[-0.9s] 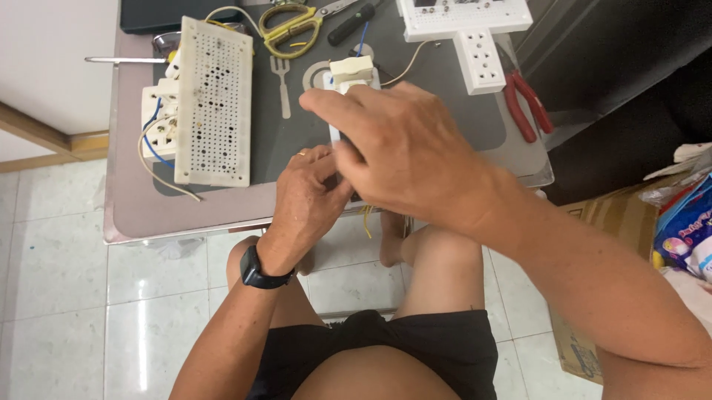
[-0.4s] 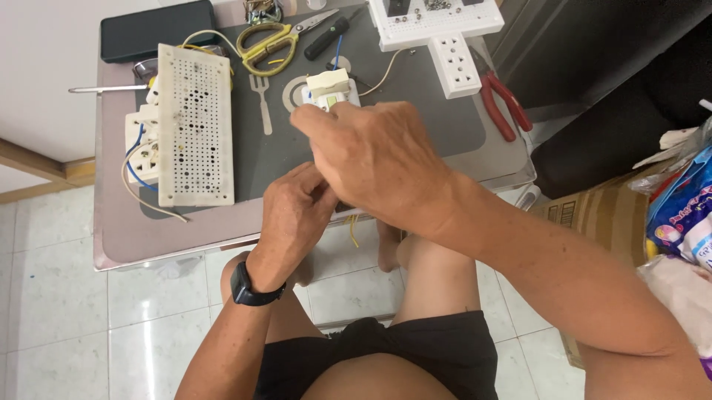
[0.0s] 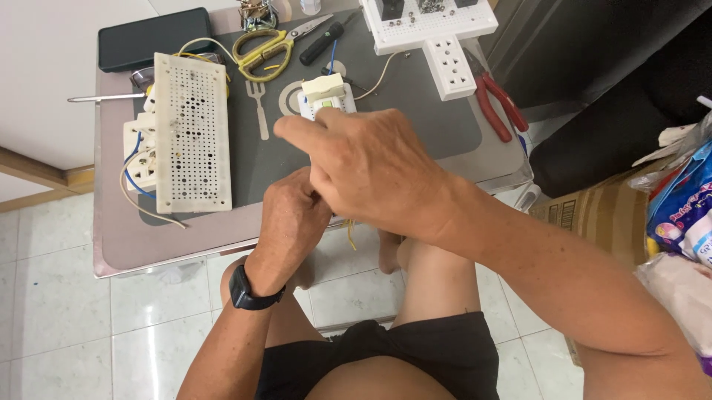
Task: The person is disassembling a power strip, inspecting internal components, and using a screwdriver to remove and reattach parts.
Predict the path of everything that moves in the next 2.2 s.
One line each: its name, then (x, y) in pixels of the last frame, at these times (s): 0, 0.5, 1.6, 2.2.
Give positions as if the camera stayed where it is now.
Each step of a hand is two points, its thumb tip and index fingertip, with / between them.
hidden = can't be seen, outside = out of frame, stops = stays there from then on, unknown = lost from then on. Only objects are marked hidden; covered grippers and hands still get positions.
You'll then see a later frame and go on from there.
left hand: (324, 186)/(308, 207) (320, 188)/(308, 207) (305, 152)/(319, 154) (407, 72)/(405, 89)
right hand: (342, 149)/(302, 141) (321, 150)/(293, 126) (383, 262)/(372, 249) (384, 255)/(368, 251)

